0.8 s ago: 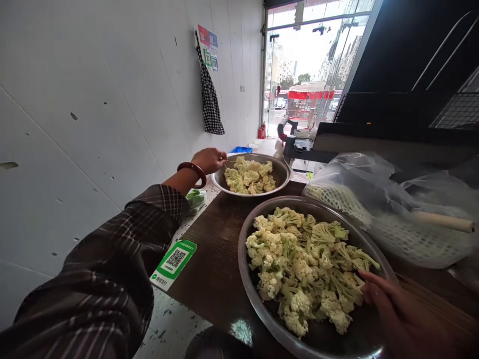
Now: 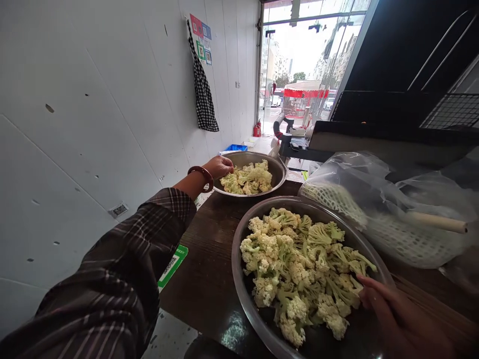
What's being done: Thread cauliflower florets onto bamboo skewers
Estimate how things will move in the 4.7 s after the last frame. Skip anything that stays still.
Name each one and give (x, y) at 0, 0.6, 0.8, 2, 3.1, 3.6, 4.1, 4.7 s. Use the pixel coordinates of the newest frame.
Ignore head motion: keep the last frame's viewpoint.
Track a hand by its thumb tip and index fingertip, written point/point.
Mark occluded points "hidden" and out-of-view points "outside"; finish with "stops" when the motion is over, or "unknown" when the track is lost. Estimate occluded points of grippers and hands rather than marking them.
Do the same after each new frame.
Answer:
left hand: (233, 172)/(232, 175) (233, 169)/(232, 173) (228, 168)/(228, 172) (232, 196)/(236, 200) (240, 166)/(242, 168) (248, 172)/(250, 170) (248, 160)/(249, 160) (373, 232)/(369, 230)

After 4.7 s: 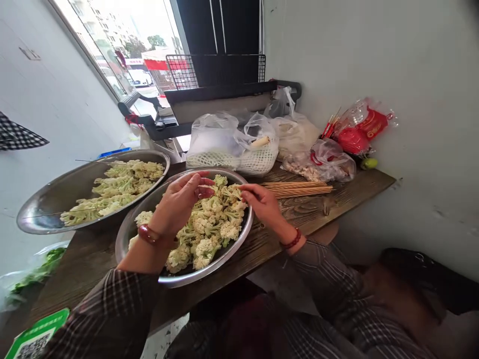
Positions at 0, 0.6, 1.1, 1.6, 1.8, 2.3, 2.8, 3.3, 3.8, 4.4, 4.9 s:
bamboo skewer: hidden hidden hidden hidden hidden hidden hidden (272, 189) (237, 249) (240, 244) (234, 239)
left hand: (202, 175)/(210, 175) (192, 186)/(197, 190) (187, 188)/(193, 192) (186, 189)/(192, 193) (185, 188)/(192, 193) (185, 182)/(189, 185) (184, 182)/(189, 185) (186, 184)/(191, 187) (190, 191)/(195, 193) (189, 216)/(185, 218) (182, 191)/(181, 183)
right hand: (249, 192)/(242, 189) (275, 206)/(273, 204) unknown

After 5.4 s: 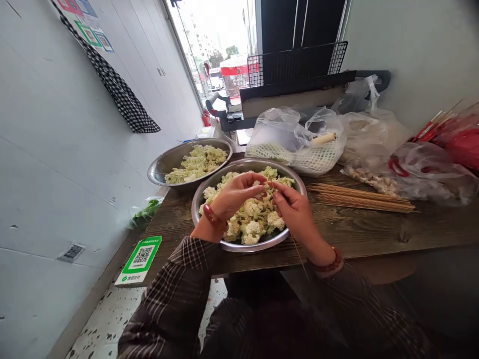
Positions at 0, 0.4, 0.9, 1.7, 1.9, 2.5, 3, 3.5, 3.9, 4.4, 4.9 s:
bamboo skewer: (288, 229) (294, 220) (280, 206) (288, 227) (286, 230) (300, 208) (290, 208) (280, 214) (281, 217) (283, 218) (287, 222)
small slender cauliflower floret: (268, 185) (250, 182) (263, 183) (268, 174) (271, 172) (246, 176) (252, 177) stops
left hand: (267, 189)/(266, 183) (257, 187)/(255, 185) (263, 189)/(265, 184) (269, 182)/(269, 184) (268, 179)/(267, 180) (251, 171)/(246, 173) (255, 180)/(256, 168) (254, 176)/(253, 172) (258, 181)/(256, 176) stops
right hand: (273, 193)/(267, 184) (284, 185)/(280, 185) (270, 184)/(269, 185) (269, 181)/(271, 184) (272, 177)/(277, 181) (278, 197)/(276, 198) (281, 185)/(268, 189) (268, 192)/(257, 188) (265, 195)/(255, 192) stops

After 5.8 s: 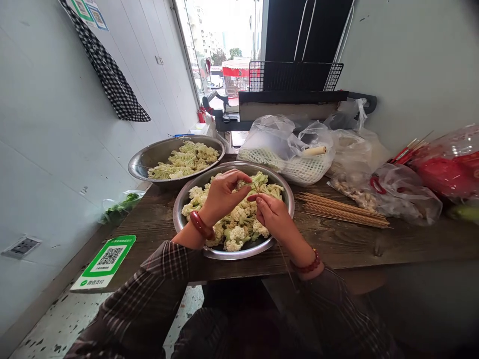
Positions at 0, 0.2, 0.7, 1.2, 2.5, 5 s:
bamboo skewer: (275, 237) (275, 236) (270, 232) (268, 228) (272, 234) (276, 224)
small slender cauliflower floret: (244, 186) (244, 184) (242, 184) (247, 183) (250, 183) (267, 193)
left hand: (251, 188)/(252, 185) (252, 187)/(250, 180) (248, 186)/(246, 183) (251, 185)/(247, 185) (251, 186)/(248, 185) (254, 202)/(255, 203)
right hand: (256, 197)/(245, 202) (256, 197)/(245, 201) (255, 200)/(245, 197) (258, 201)/(250, 186) (258, 200)/(250, 188) (272, 201)/(265, 198)

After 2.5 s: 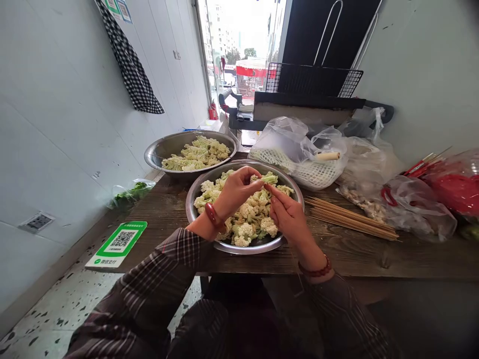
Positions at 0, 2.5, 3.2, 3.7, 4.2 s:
bamboo skewer: (284, 231) (289, 221) (295, 218) (287, 228) hidden
small slender cauliflower floret: (265, 179) (282, 190) (291, 189) (276, 194) hidden
large cauliflower floret: hidden hidden (273, 208) (261, 178) (255, 171)
left hand: (265, 183)/(262, 182) (264, 199)/(265, 201) (266, 214)/(268, 219) (259, 176)/(255, 174) (257, 178)/(256, 163)
right hand: (270, 197)/(262, 186) (285, 200)/(277, 196) (293, 199)/(285, 196) (280, 204)/(272, 201) unknown

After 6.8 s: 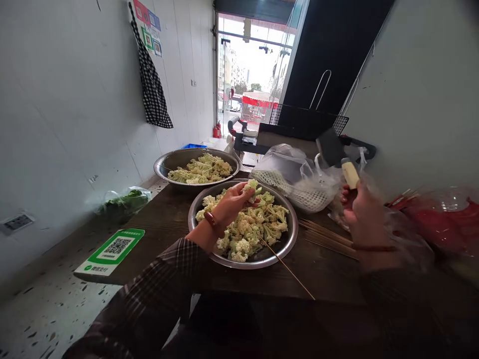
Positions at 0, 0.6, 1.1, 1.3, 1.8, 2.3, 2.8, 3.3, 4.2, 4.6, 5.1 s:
large cauliflower floret: (252, 187) (251, 186) (251, 186) (252, 185) (255, 186) (255, 186) (256, 188) (258, 189) (263, 193) (262, 195) (265, 197)
cleaver with pale wooden handle: (335, 155) (336, 163) (292, 180) (282, 189) (285, 193) (283, 193) (281, 197) (280, 197) (285, 193) stops
left hand: (258, 189)/(256, 190) (260, 192)/(258, 183) (259, 192)/(256, 181) (258, 192)/(254, 179) (260, 194)/(254, 181) (262, 193)/(256, 180) (262, 195)/(259, 181) unknown
right hand: (359, 179)/(347, 185) (321, 193)/(311, 197) (281, 195)/(277, 211) (274, 201)/(270, 213) (278, 203)/(275, 217) (278, 205)/(274, 218) (274, 207)/(270, 212) (274, 207)/(273, 216) (277, 204)/(276, 215) stops

